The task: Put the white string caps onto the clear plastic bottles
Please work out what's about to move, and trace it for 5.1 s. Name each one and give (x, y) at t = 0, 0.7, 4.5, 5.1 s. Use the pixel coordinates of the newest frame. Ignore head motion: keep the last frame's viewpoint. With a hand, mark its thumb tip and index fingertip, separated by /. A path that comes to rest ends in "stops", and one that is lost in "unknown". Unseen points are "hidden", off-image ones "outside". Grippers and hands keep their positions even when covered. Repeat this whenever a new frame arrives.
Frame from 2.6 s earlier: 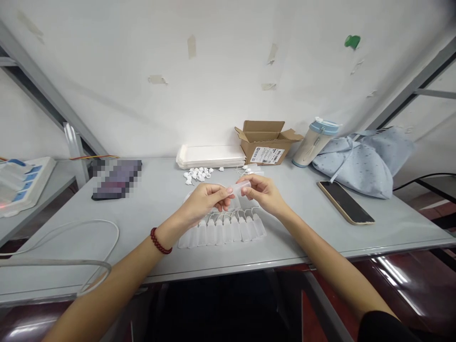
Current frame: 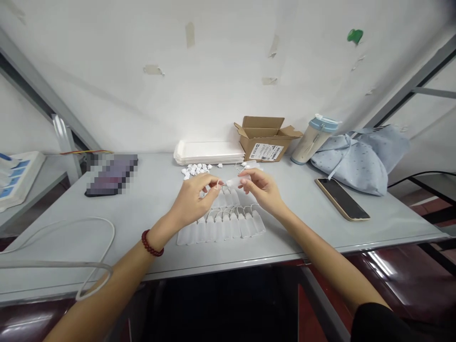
clear plastic bottle: (237, 181) (235, 187) (259, 181) (259, 181)
white string cap: (229, 182) (228, 188) (251, 179) (251, 179)
left hand: (219, 186)/(223, 188) (229, 189)/(227, 200) (191, 182)/(195, 180) (191, 182)/(195, 181)

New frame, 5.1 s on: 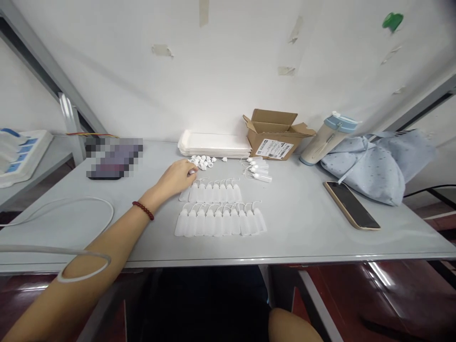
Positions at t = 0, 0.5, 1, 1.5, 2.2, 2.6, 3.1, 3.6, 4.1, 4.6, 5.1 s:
clear plastic bottle: (261, 221) (261, 221) (261, 221) (266, 213) (233, 169) (226, 178) stops
white string cap: hidden hidden hidden (198, 166) (213, 170) (218, 172) (218, 171) (218, 172) (219, 174) stops
left hand: (195, 173)/(199, 172) (194, 173)/(199, 174) (191, 173)/(199, 174) (194, 169)/(202, 166) (216, 167)/(217, 167) (216, 167)/(218, 166) (220, 171)/(219, 164) (220, 171)/(220, 173) (221, 178)/(221, 172) (221, 176)/(221, 177) (221, 173)/(219, 183)

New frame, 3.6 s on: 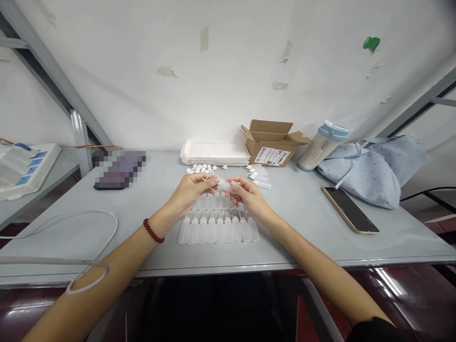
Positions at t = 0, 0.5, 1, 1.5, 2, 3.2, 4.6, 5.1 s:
white string cap: (218, 181) (219, 183) (219, 184) (220, 185) (220, 186) (222, 186) (221, 188) (225, 192)
left hand: (220, 180)/(220, 181) (221, 186)/(221, 181) (221, 184)/(221, 186) (221, 181)/(219, 192) (223, 188)/(224, 189) (225, 186)/(225, 188) (225, 183)/(218, 201) (227, 190)/(223, 200)
right hand: (231, 181)/(228, 185) (233, 180)/(230, 185) (233, 180)/(230, 185) (233, 180)/(230, 186) (233, 179)/(232, 186) (230, 186)/(228, 189) (231, 186)/(228, 189) (234, 182)/(240, 196)

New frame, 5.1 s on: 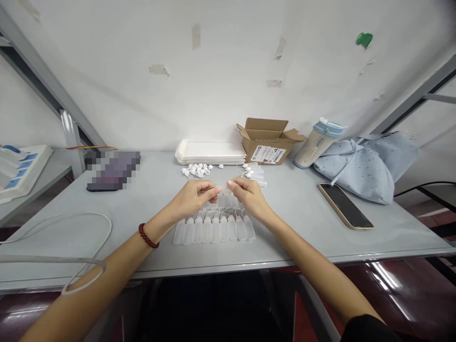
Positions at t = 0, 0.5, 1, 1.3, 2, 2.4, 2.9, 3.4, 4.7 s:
clear plastic bottle: (227, 189) (232, 181) (259, 182) (261, 186) (262, 186) (263, 187) stops
clear plastic bottle: hidden (234, 199) (234, 199) (234, 199) (234, 199) (234, 199) (234, 198) (235, 191) (226, 190)
white string cap: (220, 191) (226, 180) (251, 183) (253, 185) (254, 185) hidden hidden hidden hidden
white string cap: hidden hidden hidden hidden (186, 178) (190, 177) (202, 181) (211, 184) (217, 188)
left hand: (222, 189)/(218, 200) (208, 178)/(209, 185) (184, 176)/(190, 172) (184, 177)/(195, 176) (185, 181)/(191, 176) (188, 181)/(192, 176) (205, 184)/(205, 180) (215, 187)/(212, 182) (219, 187)/(219, 188)
right hand: (229, 181)/(235, 195) (236, 175)/(240, 186) (258, 181)/(260, 180) (259, 188)/(264, 186) (260, 189)/(264, 183) (238, 189)/(244, 192) (235, 196)/(241, 199) (233, 190)/(240, 193) (225, 192)/(225, 189)

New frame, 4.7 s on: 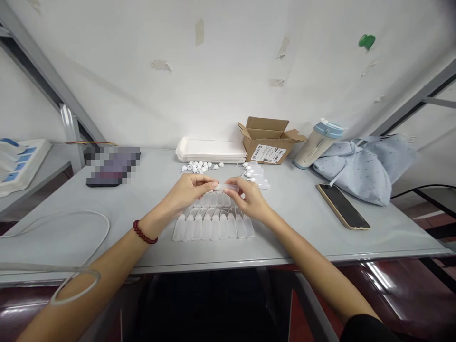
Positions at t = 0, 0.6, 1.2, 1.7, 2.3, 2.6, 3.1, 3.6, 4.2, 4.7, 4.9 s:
white string cap: (217, 186) (219, 185) (219, 186) (222, 182) (219, 184) (220, 184) (219, 185) (220, 187) (221, 189) (224, 192) (224, 193)
left hand: (219, 184)/(219, 186) (222, 180)/(217, 194) (222, 177)/(217, 195) (225, 184)/(223, 191) (220, 178)/(218, 195) (223, 183)/(223, 190) (221, 178)/(220, 193) (223, 183)/(217, 196) (223, 183)/(219, 198) (226, 189)/(223, 204) (227, 191)/(224, 203)
right hand: (226, 190)/(225, 187) (228, 185)/(226, 187) (229, 184)/(227, 188) (231, 181)/(229, 186) (227, 189)/(227, 183) (230, 186)/(228, 185) (227, 188)/(227, 184) (228, 188)/(229, 193) (228, 187)/(232, 196) stops

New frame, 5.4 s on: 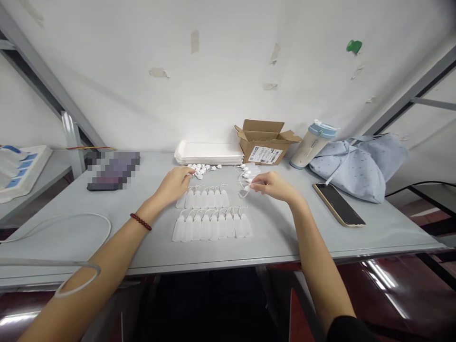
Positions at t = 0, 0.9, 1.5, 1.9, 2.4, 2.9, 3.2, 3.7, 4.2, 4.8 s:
clear plastic bottle: (254, 187) (259, 189) (263, 192) stops
clear plastic bottle: (225, 199) (225, 199) (225, 199) (230, 200) (232, 183) (226, 188) (224, 191) stops
white string cap: hidden hidden hidden (206, 178) (200, 170) (217, 181) (217, 182) (218, 188) stops
left hand: (193, 175)/(199, 174) (199, 180)/(207, 181) (200, 181)/(209, 182) (201, 181)/(209, 182) (203, 169)/(200, 170) (219, 182)/(218, 182) (220, 182)/(219, 185) (223, 189)/(220, 192) (224, 191)/(221, 194) (225, 190)/(218, 201)
right hand: (251, 186)/(252, 190) (256, 190)/(258, 188) (232, 196)/(222, 198) (242, 199)/(224, 201) (237, 185)/(225, 184) (225, 192)/(226, 192) (224, 195)/(224, 196) (226, 189)/(230, 189) stops

